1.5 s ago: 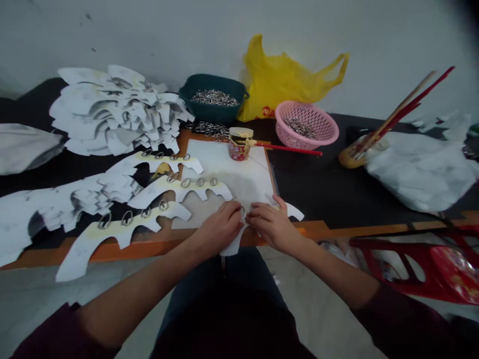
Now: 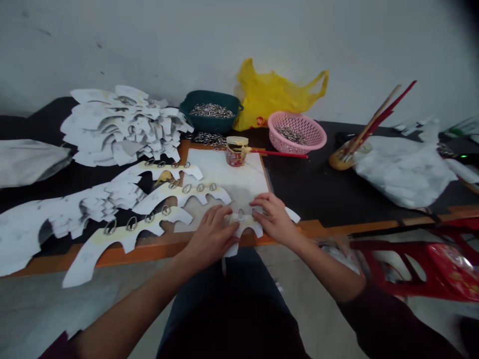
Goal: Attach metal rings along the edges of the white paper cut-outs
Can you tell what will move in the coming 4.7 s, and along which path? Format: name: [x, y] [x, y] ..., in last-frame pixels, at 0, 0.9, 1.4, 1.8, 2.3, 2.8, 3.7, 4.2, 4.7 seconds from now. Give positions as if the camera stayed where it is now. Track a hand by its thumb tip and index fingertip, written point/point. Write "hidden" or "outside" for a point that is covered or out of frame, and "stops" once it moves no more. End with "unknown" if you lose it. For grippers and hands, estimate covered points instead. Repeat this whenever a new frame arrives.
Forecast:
white paper cut-out with metal rings: [244, 219] [243, 229] [244, 228] [242, 228] [236, 217] [233, 231] [232, 232] [227, 226] [225, 228]
left hand: [236, 236]/[240, 225] [239, 222]/[234, 224] [244, 228]/[236, 219] [242, 232]/[233, 215] [222, 258]/[231, 226] [245, 239]/[242, 222] [241, 241]/[240, 227] [242, 232]/[242, 226] [240, 231]/[236, 221]
right hand: [252, 216]/[248, 209] [242, 224]/[236, 220] [245, 223]/[235, 216] [244, 224]/[234, 213] [240, 213]/[235, 202] [244, 223]/[241, 222] [244, 227]/[243, 229] [245, 229]/[238, 229] [243, 230]/[242, 230]

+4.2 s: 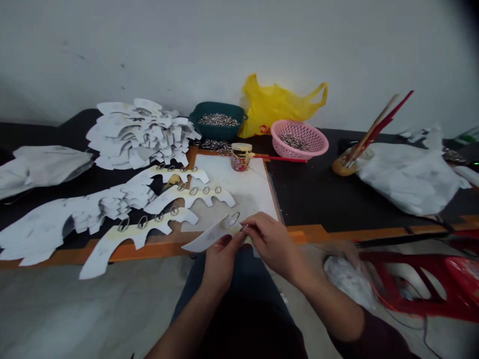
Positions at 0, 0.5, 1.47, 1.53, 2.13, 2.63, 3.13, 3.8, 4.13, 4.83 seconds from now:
white paper cut-out with metal rings: [231, 225] [229, 227] [231, 229] [231, 227] [241, 240] [243, 242] [247, 239] [246, 237] [244, 244] [253, 223]
left hand: [245, 232]/[245, 226] [243, 231]/[240, 222] [244, 232]/[236, 217] [247, 236]/[237, 218] [250, 229]/[245, 227] [248, 229]/[239, 232] [247, 238]/[243, 237] [247, 237]/[239, 241] [246, 237]/[240, 237] [252, 229]/[250, 234]
right hand: [248, 229]/[241, 228] [246, 230]/[245, 229] [247, 231]/[243, 231] [250, 230]/[246, 230] [254, 230]/[247, 233] [254, 239]/[249, 234] [249, 238]/[251, 236] [251, 235]/[250, 236] [253, 237]/[248, 234] [258, 228]/[261, 230]

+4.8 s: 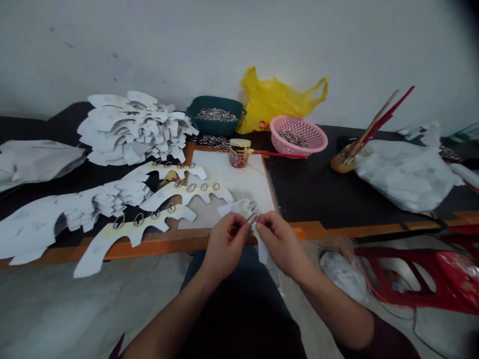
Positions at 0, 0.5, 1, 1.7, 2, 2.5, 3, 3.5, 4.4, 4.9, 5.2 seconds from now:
white paper cut-out with metal rings: [251, 220] [252, 228] [250, 229] [254, 232] [256, 233] [254, 238] [253, 235] [250, 222] [249, 216] [247, 224] [247, 222]
left hand: [250, 226]/[249, 231] [249, 232]/[248, 236] [247, 229]/[247, 232] [244, 227]/[246, 231] [245, 230]/[250, 232] [242, 231]/[244, 233] [244, 229]/[247, 212] [241, 216]/[244, 207] [242, 222]/[251, 213] [243, 220]/[250, 220] [244, 220]/[249, 221]
right hand: [257, 225]/[259, 227] [254, 227]/[260, 229] [253, 228]/[258, 231] [260, 232]/[263, 234] [264, 235]/[267, 237] [262, 239]/[266, 241] [261, 230]/[262, 233] [254, 214]/[251, 213] [250, 223]/[247, 225] stops

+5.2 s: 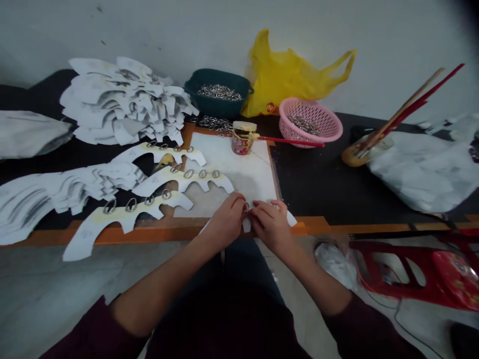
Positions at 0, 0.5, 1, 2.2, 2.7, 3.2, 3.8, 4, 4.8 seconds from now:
white paper cut-out with metal rings: [247, 213] [248, 213] [249, 211] [249, 210] [236, 203] [233, 219] [232, 219] [228, 220] [234, 221]
left hand: [244, 212]/[249, 213] [242, 214]/[249, 212] [243, 216]/[248, 214] [246, 218]/[248, 217] [225, 242]/[212, 230] [243, 222]/[243, 213] [242, 226]/[241, 216] [244, 232]/[240, 221] [245, 234]/[242, 227]
right hand: [253, 216]/[248, 214] [257, 214]/[250, 215] [259, 217]/[249, 218] [253, 213]/[252, 207] [255, 212]/[262, 209] [252, 229]/[259, 224] [249, 222]/[253, 214] [243, 224]/[248, 217] [248, 226]/[243, 221]

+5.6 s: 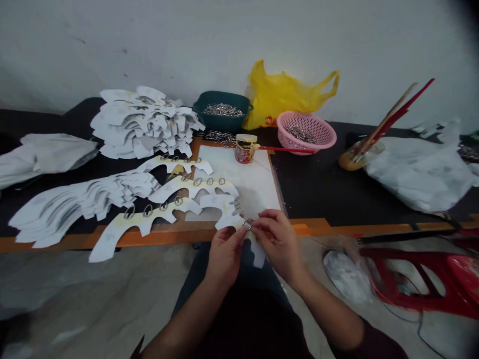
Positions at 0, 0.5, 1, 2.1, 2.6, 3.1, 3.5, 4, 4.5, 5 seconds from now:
white paper cut-out with metal rings: [237, 217] [239, 218] [246, 216] [244, 220] [244, 226] [251, 227] [254, 226] [251, 231] [250, 234] [245, 241]
left hand: [248, 228]/[242, 224] [254, 227]/[245, 210] [261, 245]/[254, 225] [262, 207]/[256, 208] [265, 214]/[260, 215] [267, 209]/[258, 206] [258, 213]/[254, 214] [254, 216]/[250, 217] [251, 225]/[248, 226] [247, 226]/[243, 228]
right hand: [256, 228]/[251, 225] [260, 224]/[252, 222] [267, 218]/[264, 221] [263, 212]/[260, 212] [268, 217]/[261, 215] [268, 217]/[263, 217] [261, 216]/[262, 200] [259, 219]/[260, 220] [257, 223]/[256, 227] [258, 221]/[254, 224]

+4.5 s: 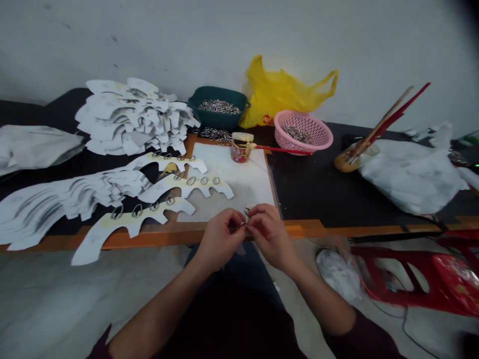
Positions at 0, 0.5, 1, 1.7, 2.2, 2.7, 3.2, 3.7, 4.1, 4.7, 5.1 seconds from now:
white paper cut-out with metal rings: [243, 237] [238, 244] [248, 223] [254, 220] [255, 223] [257, 224] [254, 220] [260, 230] [208, 211] [227, 211] [230, 210]
left hand: [245, 227]/[242, 229] [241, 228]/[237, 231] [252, 215]/[251, 209] [250, 224]/[248, 229] [255, 225]/[251, 229] [257, 230]/[255, 234] [252, 231]/[254, 234] [257, 221]/[274, 198] [248, 210]/[260, 195] [243, 207]/[249, 194] [247, 214]/[255, 211]
right hand: [251, 226]/[250, 229] [252, 223]/[248, 227] [259, 216]/[257, 222] [259, 222]/[259, 225] [262, 229]/[264, 234] [267, 238]/[266, 243] [267, 238]/[266, 243] [271, 223]/[273, 230] [263, 211]/[258, 213] [262, 214]/[252, 215] [260, 213]/[254, 216]

